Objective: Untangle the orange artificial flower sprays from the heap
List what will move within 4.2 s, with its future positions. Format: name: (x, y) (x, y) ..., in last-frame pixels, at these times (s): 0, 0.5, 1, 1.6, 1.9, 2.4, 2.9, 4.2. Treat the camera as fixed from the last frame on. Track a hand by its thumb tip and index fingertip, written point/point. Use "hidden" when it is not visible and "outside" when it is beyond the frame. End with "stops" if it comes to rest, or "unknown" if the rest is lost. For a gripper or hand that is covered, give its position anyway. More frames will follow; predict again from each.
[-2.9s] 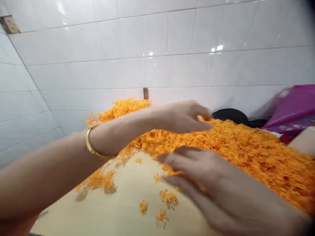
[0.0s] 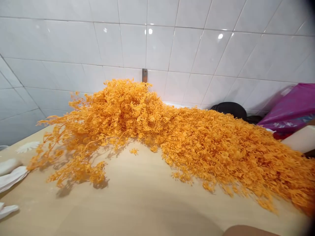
tangled heap of orange flower sprays: (118, 117) (118, 117) (114, 110) (112, 111) (112, 111) (111, 112) (106, 108) (108, 108)

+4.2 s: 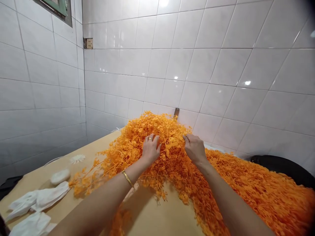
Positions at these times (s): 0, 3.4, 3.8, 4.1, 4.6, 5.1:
tangled heap of orange flower sprays: (148, 141) (154, 148) (153, 151) (146, 145) (149, 145) (150, 149)
orange artificial flower spray: hidden (220, 193) (221, 197) (263, 218) hidden outside
left hand: (159, 146)/(158, 137) (149, 125)/(146, 120) (153, 192)/(159, 158) (138, 161)/(144, 149) (138, 161)/(144, 150) outside/(158, 192)
right hand: (184, 137)/(184, 143) (238, 223)/(242, 225) (251, 229)/(255, 228) outside unknown

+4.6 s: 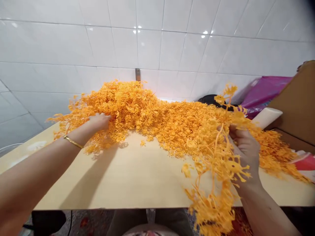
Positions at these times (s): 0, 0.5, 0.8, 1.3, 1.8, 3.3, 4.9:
orange artificial flower spray: (214, 164) (156, 182) (175, 193) (181, 207) (161, 176) (128, 148) (135, 138)
left hand: (109, 125)/(113, 116) (127, 155)/(126, 135) outside/(146, 174) (151, 202)/(155, 205) (120, 137)/(119, 139) (115, 135)/(117, 134) (141, 131)/(149, 140)
right hand: (220, 130)/(221, 132) (177, 148)/(177, 142) (187, 171)/(185, 168) (186, 169)/(183, 169) (188, 167)/(186, 165) (184, 167)/(183, 162) (159, 129)/(163, 137)

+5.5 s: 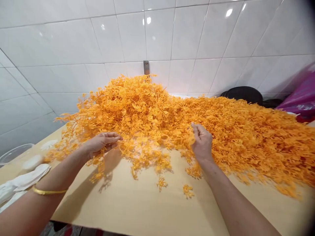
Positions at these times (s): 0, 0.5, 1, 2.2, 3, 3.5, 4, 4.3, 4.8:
orange artificial flower spray: (145, 149) (144, 155) (156, 137) (175, 136) (166, 143) (169, 146) (166, 149) (171, 147) (168, 148)
left hand: (119, 140)/(120, 138) (118, 141)/(107, 144) (156, 153)/(159, 146) (162, 128)/(167, 127) (158, 131)/(165, 131) (158, 131)/(166, 132) (161, 132)/(169, 134) (171, 139)/(170, 136) (175, 146)/(174, 148)
right hand: (195, 126)/(196, 136) (197, 124)/(197, 135) (226, 119)/(215, 125) (200, 122)/(193, 128) (186, 140)/(183, 135) (181, 140)/(181, 139) (169, 146)/(167, 143) (171, 143)/(169, 142) (174, 140)/(172, 141)

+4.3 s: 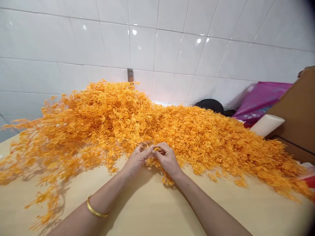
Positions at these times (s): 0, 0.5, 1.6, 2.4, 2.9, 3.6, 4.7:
orange artificial flower spray: (153, 154) (150, 155) (145, 155) (147, 152) (146, 153) (139, 152) (134, 149)
left hand: (152, 146)/(152, 143) (156, 153)/(156, 155) (152, 153)/(152, 153) (156, 154)/(154, 152) (158, 157)/(152, 158) (153, 154)/(151, 159) (147, 146)/(144, 153)
right hand: (153, 149)/(151, 149) (156, 147)/(154, 148) (164, 140)/(164, 141) (156, 151)/(157, 150) (155, 149)/(154, 153) (166, 140)/(167, 136) (163, 142)/(163, 142)

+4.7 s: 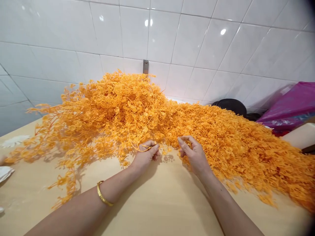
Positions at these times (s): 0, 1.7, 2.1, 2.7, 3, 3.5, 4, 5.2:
left hand: (162, 144)/(157, 151) (163, 147)/(161, 158) (165, 148)/(161, 159) (159, 145)/(157, 158) (152, 138)/(162, 148) (156, 140)/(167, 147) (160, 145)/(161, 163) (155, 140)/(166, 150)
right hand: (179, 141)/(178, 141) (177, 141)/(179, 152) unknown

